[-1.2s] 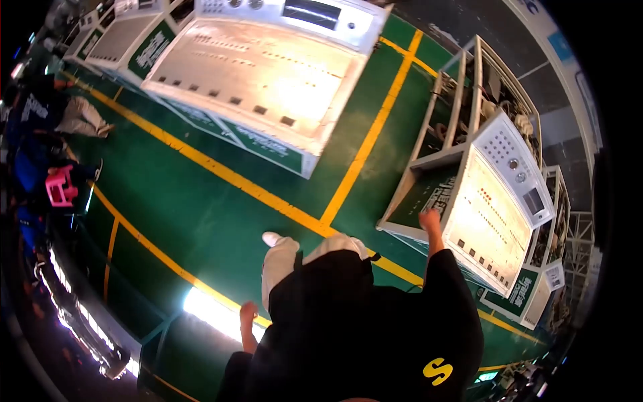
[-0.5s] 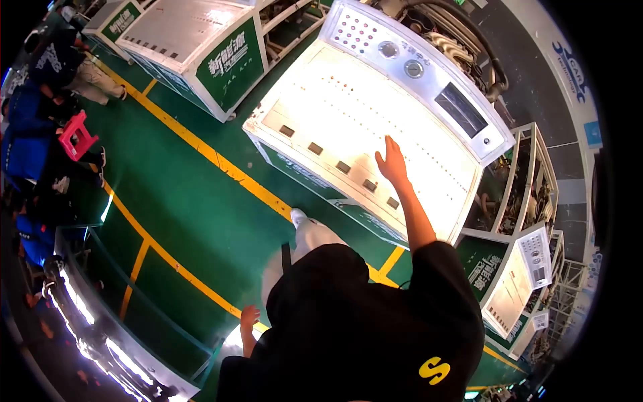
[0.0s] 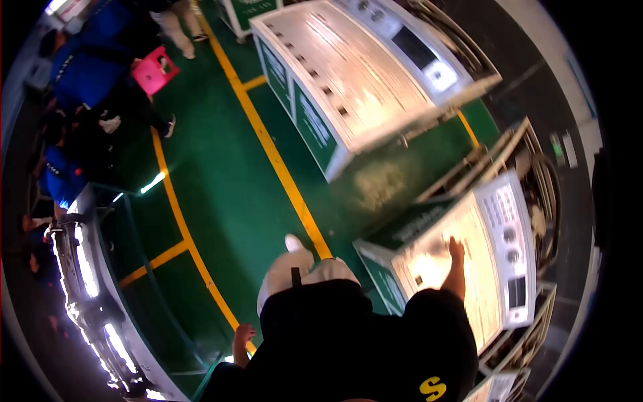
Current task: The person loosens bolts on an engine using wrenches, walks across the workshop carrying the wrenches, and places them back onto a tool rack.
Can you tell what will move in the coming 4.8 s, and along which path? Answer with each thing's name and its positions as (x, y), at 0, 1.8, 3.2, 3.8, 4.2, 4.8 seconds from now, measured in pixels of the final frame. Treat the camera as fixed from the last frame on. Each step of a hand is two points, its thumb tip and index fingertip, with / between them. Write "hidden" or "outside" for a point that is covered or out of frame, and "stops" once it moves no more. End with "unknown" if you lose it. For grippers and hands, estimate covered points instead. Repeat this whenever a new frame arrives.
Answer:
left hand: (250, 326)/(251, 326) (156, 48)/(154, 50) outside outside outside outside
right hand: (448, 237)/(453, 240) (221, 21)/(223, 22) outside outside outside outside

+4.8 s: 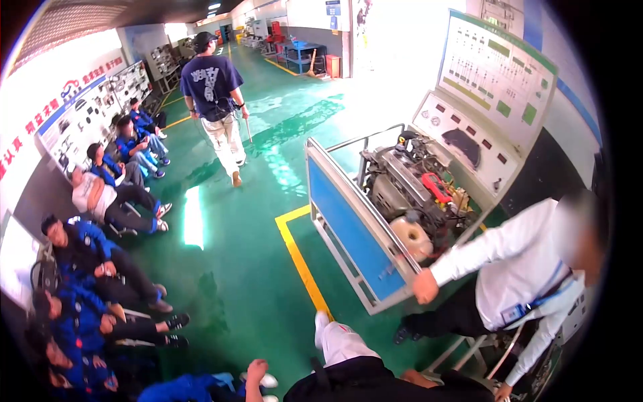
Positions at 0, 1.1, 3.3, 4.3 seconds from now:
left hand: (264, 364)/(262, 362) (233, 147)/(233, 148) (240, 66)/(241, 67) (247, 69)/(246, 69)
right hand: (400, 381)/(401, 383) (310, 180)/(312, 183) (271, 75)/(271, 77) (275, 65)/(276, 65)

